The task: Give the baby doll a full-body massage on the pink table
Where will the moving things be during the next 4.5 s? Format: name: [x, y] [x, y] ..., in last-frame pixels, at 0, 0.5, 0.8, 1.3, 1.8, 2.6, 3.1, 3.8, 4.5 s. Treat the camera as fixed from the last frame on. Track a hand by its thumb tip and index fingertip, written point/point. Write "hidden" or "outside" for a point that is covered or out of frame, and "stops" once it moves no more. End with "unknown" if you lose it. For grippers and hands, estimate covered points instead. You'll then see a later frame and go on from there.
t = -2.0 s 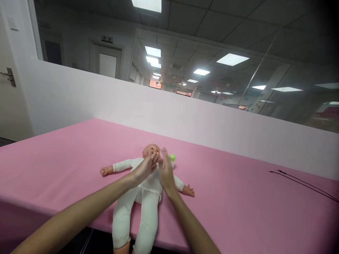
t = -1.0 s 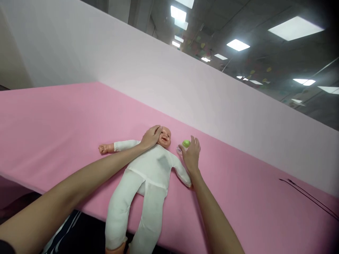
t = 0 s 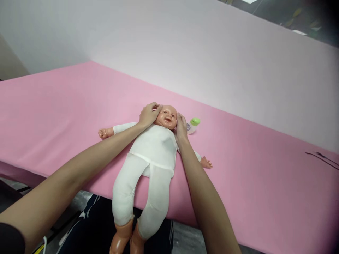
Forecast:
left hand: [162, 105]/[163, 109] [165, 107]/[162, 109] [164, 105]/[162, 110] [159, 107]/[162, 108] [166, 122]/[164, 107] [161, 116]/[164, 110] [160, 116]/[163, 110] [137, 133]/[137, 121] [151, 138]/[150, 128]
right hand: [177, 112]/[175, 114] [176, 112]/[175, 113] [177, 112]/[175, 114] [180, 114]/[175, 114] [171, 121]/[174, 114] [180, 122]/[177, 115] [180, 122]/[177, 115] [180, 146]/[183, 149] [171, 147]/[173, 138]

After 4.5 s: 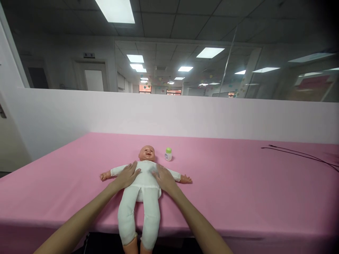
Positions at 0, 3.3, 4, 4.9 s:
right hand: [153, 171]/[155, 165] [137, 235]/[150, 202] [143, 190]/[146, 177] [149, 191]/[156, 180]

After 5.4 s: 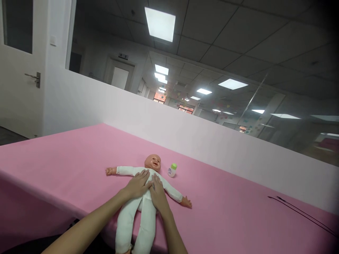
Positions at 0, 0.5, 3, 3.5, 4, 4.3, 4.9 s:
left hand: [153, 182]/[151, 173] [138, 199]/[136, 185] unknown
right hand: [150, 183]/[152, 174] [154, 197]/[160, 191] [187, 189]/[185, 193] [156, 174]/[158, 184] [184, 182]/[185, 185] [158, 175]/[160, 186] [181, 178]/[180, 183]

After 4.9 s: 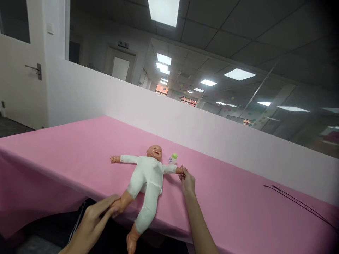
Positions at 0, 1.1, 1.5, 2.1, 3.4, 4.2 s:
left hand: [118, 205]/[124, 201] [139, 174]/[142, 177] unknown
right hand: [181, 165]/[180, 169] [161, 165]/[161, 170] [184, 171]/[184, 177] [175, 165]/[174, 168] [179, 185]/[179, 186] [174, 245]/[174, 224]

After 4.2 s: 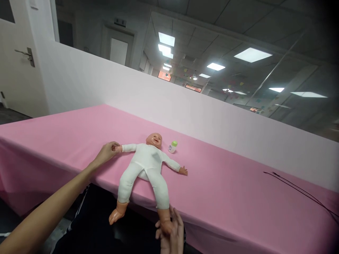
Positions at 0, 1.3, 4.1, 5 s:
left hand: [123, 149]/[120, 148] [140, 145]/[138, 141] [131, 135]/[131, 141] [129, 136]/[125, 130]
right hand: [169, 225]/[171, 207] [157, 182]/[159, 173] [144, 220]/[146, 201] [156, 244]/[152, 218]

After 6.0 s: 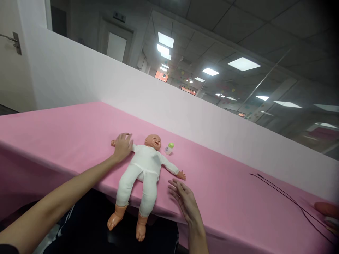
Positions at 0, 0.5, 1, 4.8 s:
left hand: [132, 141]/[132, 136] [151, 150]/[149, 148] [141, 154]/[139, 149] [150, 155]/[149, 148]

